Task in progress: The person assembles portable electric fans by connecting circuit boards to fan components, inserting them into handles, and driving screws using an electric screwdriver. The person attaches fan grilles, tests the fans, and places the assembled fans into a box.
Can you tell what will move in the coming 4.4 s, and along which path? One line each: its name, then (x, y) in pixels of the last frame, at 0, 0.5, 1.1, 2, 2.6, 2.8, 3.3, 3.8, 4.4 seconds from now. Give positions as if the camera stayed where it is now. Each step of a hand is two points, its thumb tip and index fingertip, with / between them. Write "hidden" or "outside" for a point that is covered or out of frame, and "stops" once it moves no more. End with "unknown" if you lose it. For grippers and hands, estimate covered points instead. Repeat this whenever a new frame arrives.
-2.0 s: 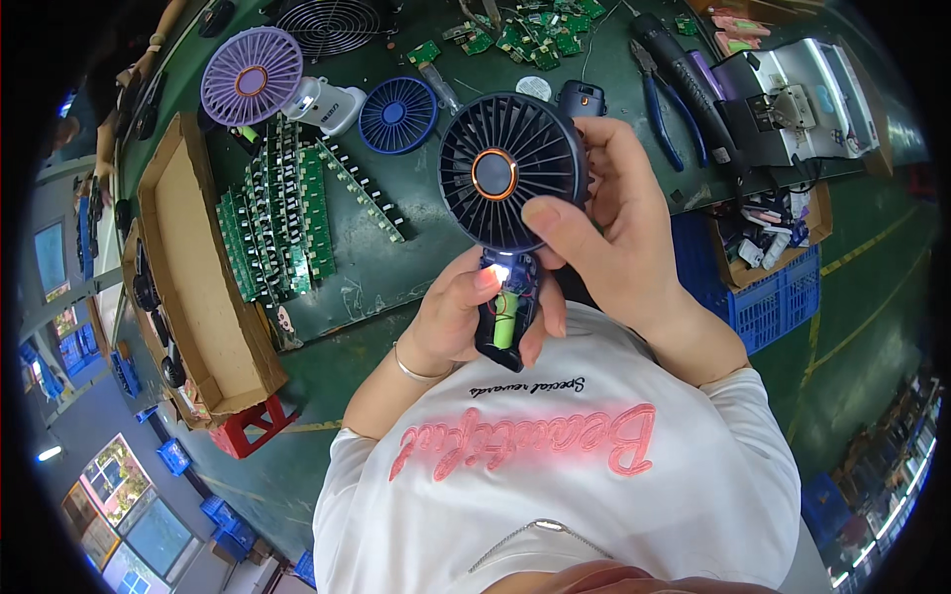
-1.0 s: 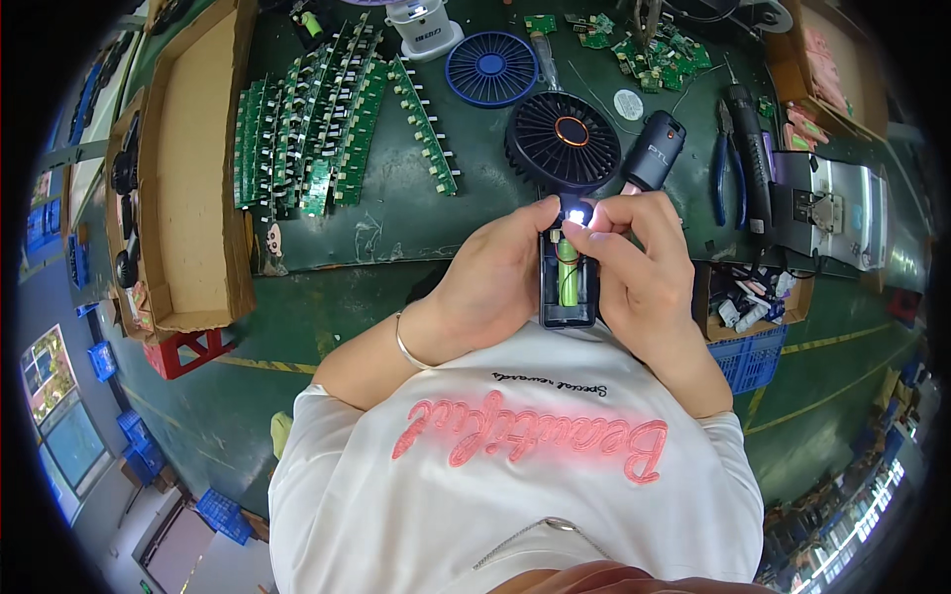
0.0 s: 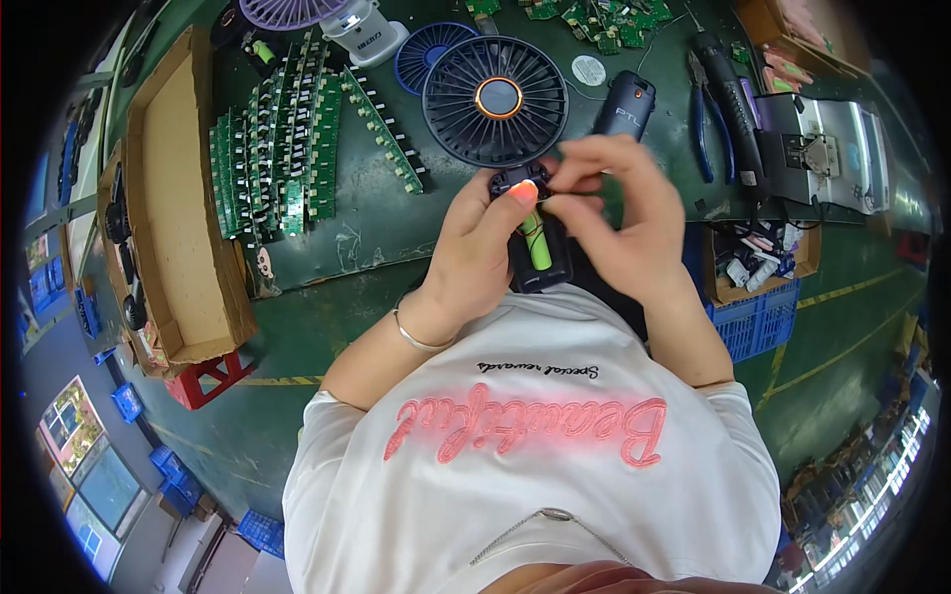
navy handheld fan with orange ring: (508, 148) (473, 139) (469, 143) (421, 139) (435, 147) (438, 144) (443, 136) (503, 145) (510, 154)
navy handle cover marked PTL: (626, 108) (635, 109) (638, 109) (605, 135) (501, 208) (499, 208) (493, 212) (534, 229) hidden
black electric screwdriver: (730, 111) (730, 111) (730, 111) (730, 111) (730, 111) (730, 111) (730, 111) (730, 111) (800, 236)
left hand: (527, 181)/(556, 164) (490, 169)/(531, 145) (464, 171)/(521, 135) (471, 177)/(465, 125) (497, 173)/(467, 128) (497, 172)/(472, 127) (485, 179)/(492, 123) (533, 210)/(538, 145) (535, 230)/(565, 173)
right hand: (564, 193)/(569, 152) (623, 148)/(666, 106) (555, 202)/(561, 196) (611, 189)/(635, 138) (522, 241)/(522, 182) (521, 242)/(522, 187) (590, 192)/(577, 174) (769, 188)/(743, 158) (901, 349)/(876, 200)

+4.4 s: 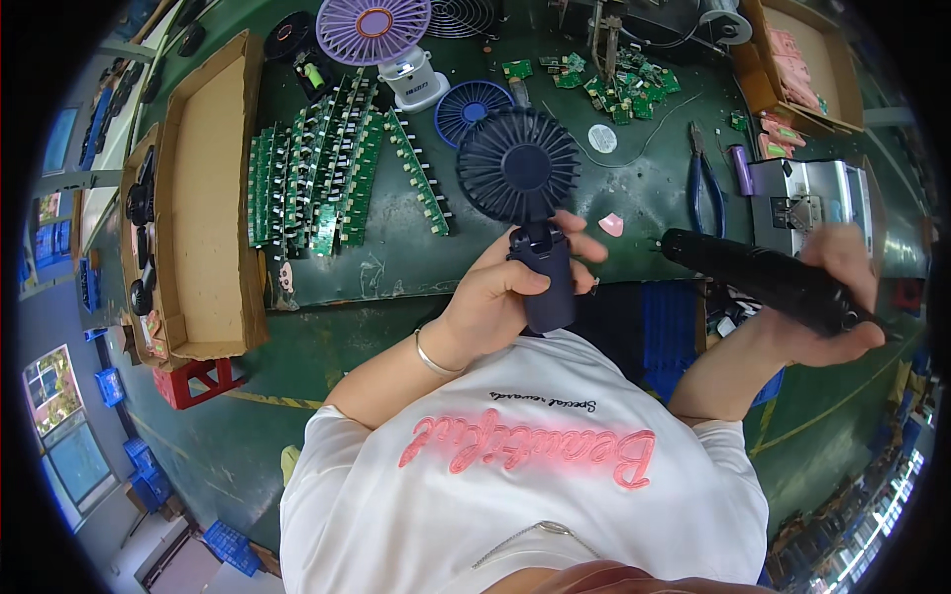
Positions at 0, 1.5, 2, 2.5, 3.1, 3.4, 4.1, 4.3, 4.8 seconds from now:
navy handheld fan with orange ring: (529, 208) (536, 214) (540, 221) (551, 223) (563, 226) (520, 225) (217, 122) (185, 58) hidden
black electric screwdriver: (765, 279) (659, 336) (660, 364) (631, 376) (568, 390) (479, 456) outside outside (262, 590)
left hand: (544, 275)/(574, 229) (570, 268)/(580, 236) (574, 279)/(586, 252) (574, 270)/(583, 250) (579, 278)/(593, 262) (555, 276)/(560, 254) (234, 121)/(249, 138) (191, 71)/(192, 84) (218, 151)/(191, 147)
right hand: (872, 373)/(844, 245) (696, 390)/(709, 364) (668, 413)/(684, 387) (665, 427)/(692, 413) (630, 438)/(648, 416) (684, 520)/(692, 552) outside/(724, 569) outside/(707, 592) outside/(675, 593)

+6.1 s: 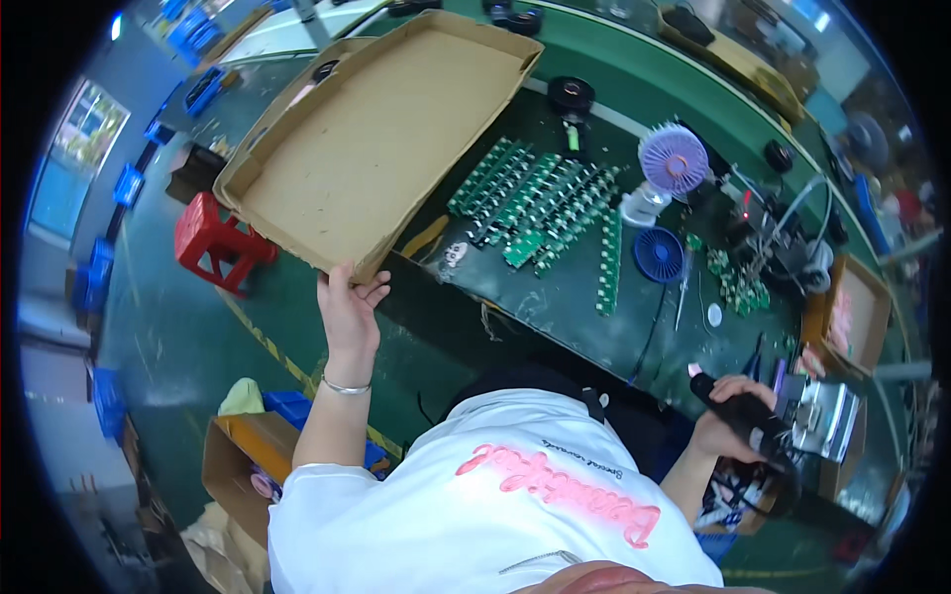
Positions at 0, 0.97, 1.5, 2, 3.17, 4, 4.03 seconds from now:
black electric screwdriver: (743, 417) (721, 378) (723, 370) (733, 411) (737, 415) (727, 370) (728, 374)
empty shallow cardboard tray: (379, 141) (418, 90) (444, 61) (313, 84) hidden hidden hidden
cardboard tray of fans and parts: (305, 86) (305, 86) (305, 86) (374, 152) (416, 134) hidden hidden
left hand: (343, 260)/(345, 252) (362, 148)/(358, 141) (412, 171)/(399, 137) (274, 168)/(270, 154) (391, 120)/(390, 93) (566, 297)/(563, 288) (567, 297)/(563, 288)
right hand: (770, 459)/(749, 387) (743, 419)/(708, 350) (751, 388)/(700, 348) (728, 381)/(713, 378) (740, 394)/(724, 367) (725, 368)/(750, 350) (725, 371)/(751, 355)

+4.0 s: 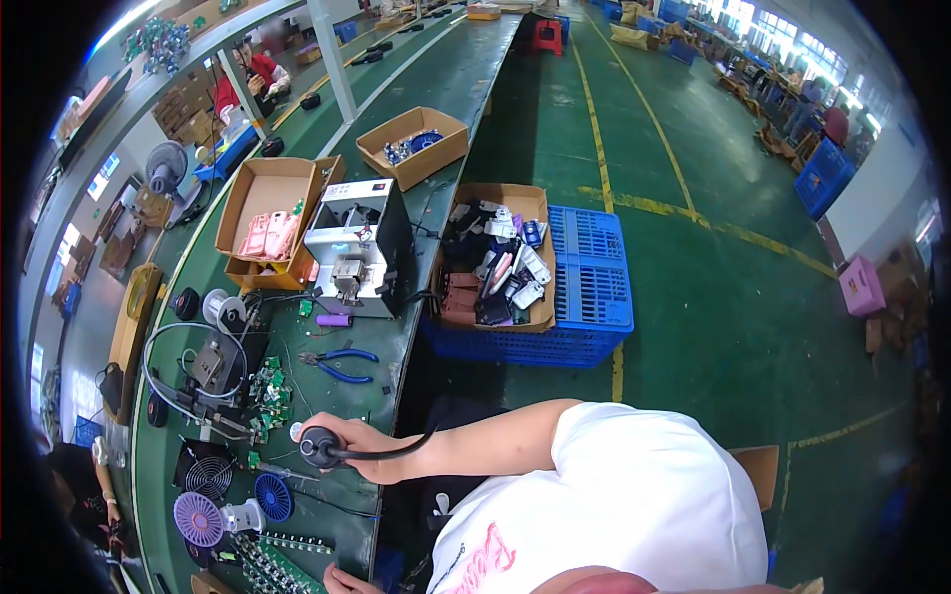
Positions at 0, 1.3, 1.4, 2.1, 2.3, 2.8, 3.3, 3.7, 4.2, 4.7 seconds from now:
black electric screwdriver: (321, 447) (346, 459) (346, 462) (362, 467) (357, 436) (342, 414) (330, 426) (331, 407) (305, 407) (310, 410)
navy handheld fan with orange ring: hidden hidden hidden hidden hidden hidden outside outside (244, 522) (269, 500)
left hand: (336, 569)/(333, 566) (329, 569)/(327, 571) (328, 569)/(327, 570) (334, 575)/(336, 576) (341, 577)/(341, 580) (358, 573)/(353, 569) outside outside (281, 522)/(262, 494) (300, 503)/(294, 473)
right hand: (319, 455)/(295, 427) (358, 463)/(322, 449) (359, 465)/(323, 450) (353, 468)/(329, 464) (338, 452)/(321, 437) (323, 423)/(329, 437) (340, 407)/(311, 420) (335, 372)/(309, 400) (308, 380)/(294, 414) (319, 387)/(296, 418)

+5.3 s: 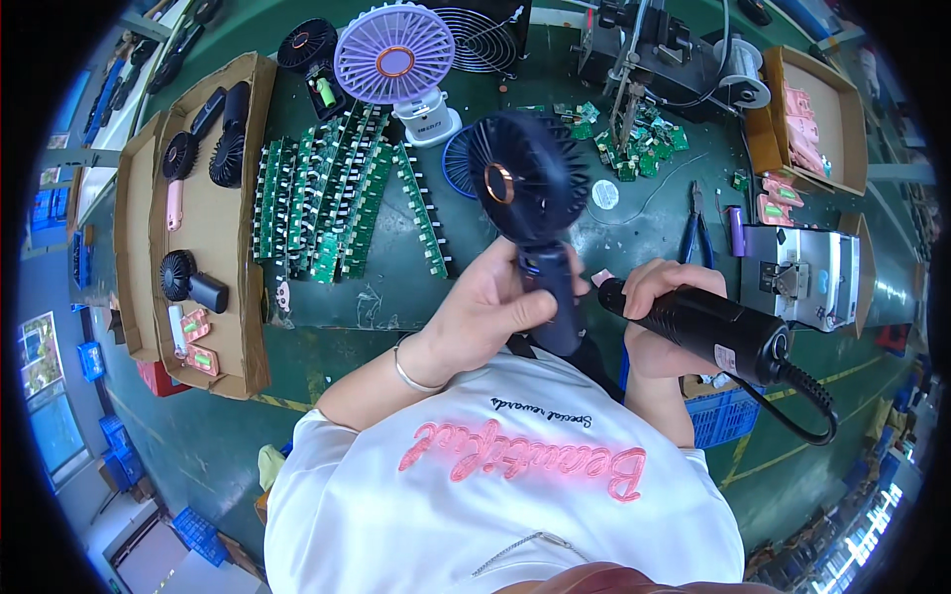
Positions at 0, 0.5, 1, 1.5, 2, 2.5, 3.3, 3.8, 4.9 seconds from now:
black electric screwdriver: (698, 322) (698, 326) (697, 317) (710, 310) (869, 357) (819, 321) (688, 422) (645, 464) (733, 397)
navy handheld fan with orange ring: (538, 223) (553, 230) (529, 220) (518, 226) (523, 241) (519, 247) (528, 257) (521, 280) (566, 276)
left hand: (557, 292)/(564, 226) (552, 286)/(583, 247) (553, 285)/(558, 256) (555, 294)/(552, 261) (535, 263)/(537, 257) (565, 280)/(565, 264) (575, 305)/(584, 283) (588, 342)/(586, 315) (587, 321)/(594, 311)
right hand: (713, 328)/(673, 276) (675, 301)/(669, 279) (728, 378)/(667, 259) (769, 379)/(684, 243) (888, 429)/(882, 319) (867, 387)/(839, 289) (687, 442)/(710, 418) (719, 561)/(646, 523) (798, 479)/(800, 375)

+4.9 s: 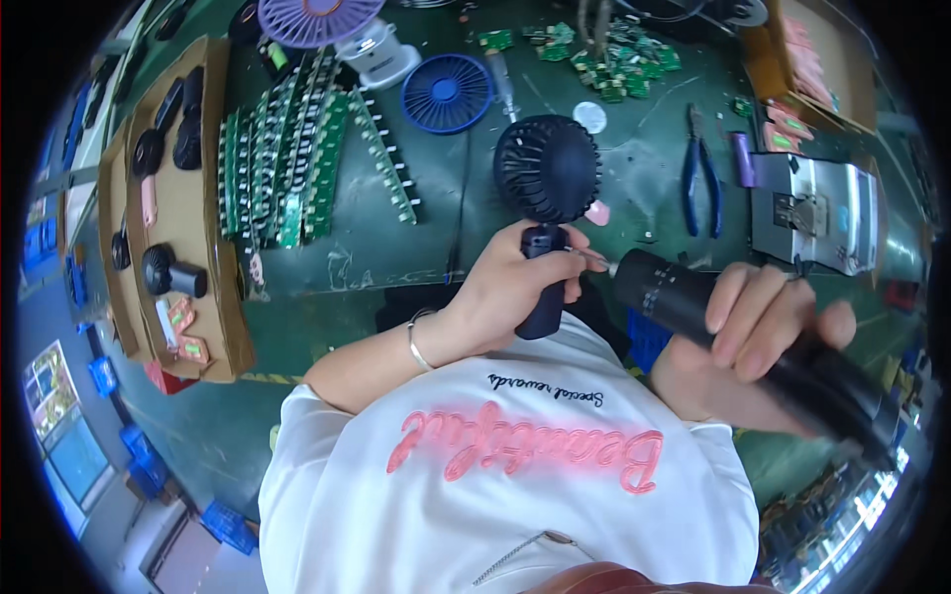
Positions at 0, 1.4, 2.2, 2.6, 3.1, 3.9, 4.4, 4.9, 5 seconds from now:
black electric screwdriver: (758, 349) (773, 368) (767, 239) (757, 250) (752, 263) (764, 272) (758, 273) (738, 286) (734, 282)
navy handheld fan with orange ring: (545, 211) (554, 217) (545, 176) (224, 110) (168, 8) hidden hidden hidden hidden
navy handheld fan with orange ring: (189, 126) (189, 126) (189, 126) (189, 126) (189, 126) (75, 181) (459, 239) (452, 155) (486, 151)
left hand: (576, 261)/(583, 250) (568, 267)/(579, 253) (562, 250)/(558, 187) (271, 155)/(253, 111) (153, 76)/(144, 67) (78, 209)/(64, 234) (457, 271)/(316, 187) (440, 192)/(462, 157) (480, 200)/(500, 163)
right hand: (833, 456)/(843, 323) (726, 369)/(746, 343) (813, 309)/(742, 186) (817, 310)/(758, 199) (801, 334)/(745, 209) (810, 346)/(762, 226) (792, 328)/(724, 212) (762, 301)/(696, 221) (756, 291)/(696, 218)

